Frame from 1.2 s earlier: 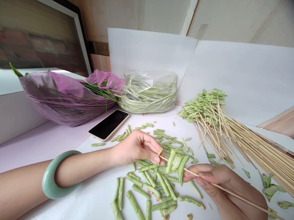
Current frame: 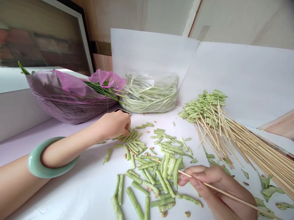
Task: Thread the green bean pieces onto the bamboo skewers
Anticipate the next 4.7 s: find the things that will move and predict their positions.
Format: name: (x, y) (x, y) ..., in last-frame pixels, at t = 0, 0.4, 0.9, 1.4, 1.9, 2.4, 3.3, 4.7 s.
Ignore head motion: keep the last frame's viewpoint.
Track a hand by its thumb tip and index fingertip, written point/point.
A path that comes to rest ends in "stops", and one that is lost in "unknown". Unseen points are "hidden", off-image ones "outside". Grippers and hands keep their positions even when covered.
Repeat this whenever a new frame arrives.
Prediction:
bamboo skewer with green bean pieces: (214, 188) (214, 188) (215, 188) (218, 181) (217, 183) (218, 184) (218, 181) (215, 180)
slim green bean piece: (166, 166) (165, 165) (167, 164) (171, 153) (170, 157) (166, 160) (169, 151) (169, 152)
pale green bean piece: hidden hidden hidden (156, 143) (157, 150) (158, 158) (166, 150) (165, 151)
left hand: (127, 132)/(126, 132) (121, 130)/(124, 136) (130, 130)/(134, 130) (162, 147)/(159, 142) (163, 153)/(159, 147) (165, 164)/(161, 153) (128, 123)/(129, 124) (160, 145)/(160, 139)
right hand: (195, 179)/(202, 188) (193, 180)/(200, 188) (197, 181)/(203, 190) (209, 173)/(213, 180) (207, 175)/(207, 181) (197, 174)/(202, 184) (200, 170)/(205, 179) (199, 171)/(204, 179)

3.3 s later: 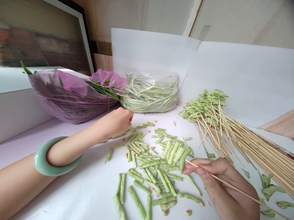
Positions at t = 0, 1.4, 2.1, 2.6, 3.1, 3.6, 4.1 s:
bamboo skewer with green bean pieces: (220, 180) (213, 178) (211, 179) (213, 180) (211, 179) (214, 176) (207, 162)
slim green bean piece: (170, 150) (170, 152) (169, 153) (168, 154) (166, 157) (165, 155) (162, 146)
pale green bean piece: (167, 149) (166, 150) (165, 151) (164, 153) (162, 156) (161, 154) (158, 145)
pale green bean piece: hidden (155, 145) (156, 146) (157, 149) (158, 154) (158, 153) (155, 144)
left hand: (129, 122)/(130, 124) (162, 144)/(161, 139) (165, 145)/(162, 140) (165, 149)/(161, 142) (165, 154)/(163, 147) (163, 151)/(162, 145) (163, 144)/(159, 137)
right hand: (201, 169)/(207, 178) (200, 170)/(205, 178) (200, 172)/(206, 181) (200, 172)/(205, 182) (196, 172)/(201, 182) (191, 166)/(196, 175) (199, 157)/(197, 157)

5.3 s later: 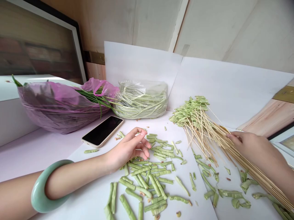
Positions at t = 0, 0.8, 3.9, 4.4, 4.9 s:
bamboo skewer: hidden hidden (246, 163) (223, 177) (218, 181)
curved green bean piece: hidden hidden (151, 181) (153, 168) (155, 154)
left hand: (147, 132)/(147, 135) (150, 135)/(147, 138) (155, 190)/(164, 192) (157, 178)/(166, 186) (159, 158)/(160, 155)
right hand: (229, 134)/(230, 139) (234, 147)/(249, 163) outside/(247, 164) (226, 169)/(208, 185) (230, 177)/(208, 185)

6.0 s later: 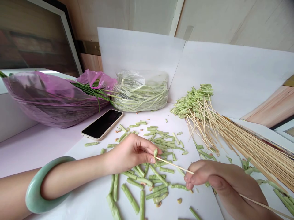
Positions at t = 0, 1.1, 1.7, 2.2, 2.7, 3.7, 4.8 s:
bamboo skewer: (215, 183) (209, 183) (210, 183) (211, 186) (210, 184) hidden (207, 192)
curved green bean piece: (155, 155) (173, 164) (176, 163) (177, 164) (177, 164) hidden (173, 172)
green bean piece: hidden hidden (150, 150) (152, 150) (149, 146) (153, 149) (153, 155)
left hand: (158, 161)/(160, 161) (145, 153)/(143, 156) (156, 150)/(152, 148) (157, 158)/(155, 150) (155, 155)/(155, 147) (155, 151)/(155, 147) (156, 163)/(152, 155)
right hand: (212, 181)/(196, 189) (208, 174)/(194, 189) (212, 175)/(195, 186) (217, 182)/(200, 190) (218, 180)/(200, 189) unknown

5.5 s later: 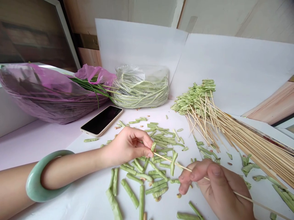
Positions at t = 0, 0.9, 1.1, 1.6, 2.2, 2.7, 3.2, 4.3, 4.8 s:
bamboo skewer: (212, 182) (211, 177) (203, 193) (199, 206) (204, 181) (205, 175) (203, 175) (204, 180) (202, 181)
curved green bean piece: (173, 163) (172, 162) (168, 169) (162, 177) (176, 162) (175, 159) (175, 159) (176, 162) (176, 163)
green bean piece: (153, 150) (154, 152) (154, 155) (155, 170) (171, 160) (171, 157) (171, 157) (172, 159) (171, 160)
green bean piece: hidden hidden hidden hidden hidden hidden (145, 152) (151, 145) (151, 146)
left hand: (156, 157)/(152, 151) (157, 160)/(152, 153) (157, 163)/(153, 155) (157, 178)/(157, 169) (153, 146)/(153, 145) (134, 160)/(140, 161) (140, 151)/(142, 154) (155, 151)/(153, 145) (155, 153)/(153, 147)
right hand: (212, 168)/(194, 182) (207, 161)/(190, 177) (204, 203)/(184, 195) outside/(178, 202) (211, 175)/(192, 182) (209, 166)/(192, 177) (207, 166)/(192, 178) (212, 178)/(194, 183) (212, 179)/(193, 186)

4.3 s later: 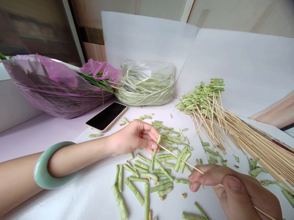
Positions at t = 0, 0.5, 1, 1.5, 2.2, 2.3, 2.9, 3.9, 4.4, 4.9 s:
bamboo skewer: (215, 182) (213, 183) (209, 189) (205, 195) (206, 182) (206, 182) (213, 181) (207, 185) (204, 187) (206, 181)
curved green bean piece: (185, 162) (184, 163) (179, 170) (173, 173) (178, 165) (178, 165) (183, 160) (178, 167) (175, 170) (180, 164)
green bean piece: (180, 159) (179, 160) (174, 168) (169, 171) (173, 163) (174, 163) (179, 157) (174, 164) (171, 167) (175, 162)
green bean piece: (158, 144) (157, 144) (158, 155) (164, 165) (167, 161) (168, 161) (173, 155) (168, 161) (166, 164) (170, 159)
short green bean piece: hidden hidden hidden hidden hidden hidden (150, 132) (156, 148) (159, 159) (166, 157)
left hand: (162, 150)/(160, 144) (161, 151)/(160, 145) (160, 163)/(161, 154) (162, 169)/(165, 160) (125, 127)/(129, 127) (124, 127)/(130, 126) (152, 131)/(156, 130) (159, 150)/(163, 146) (164, 162)/(167, 158) (154, 126)/(155, 124)
right hand: (224, 181)/(205, 185) (224, 182)/(203, 188) (219, 191)/(198, 196) (214, 197)/(194, 203) (215, 178)/(195, 187) (214, 176)/(195, 187) (224, 177)/(203, 184) unknown

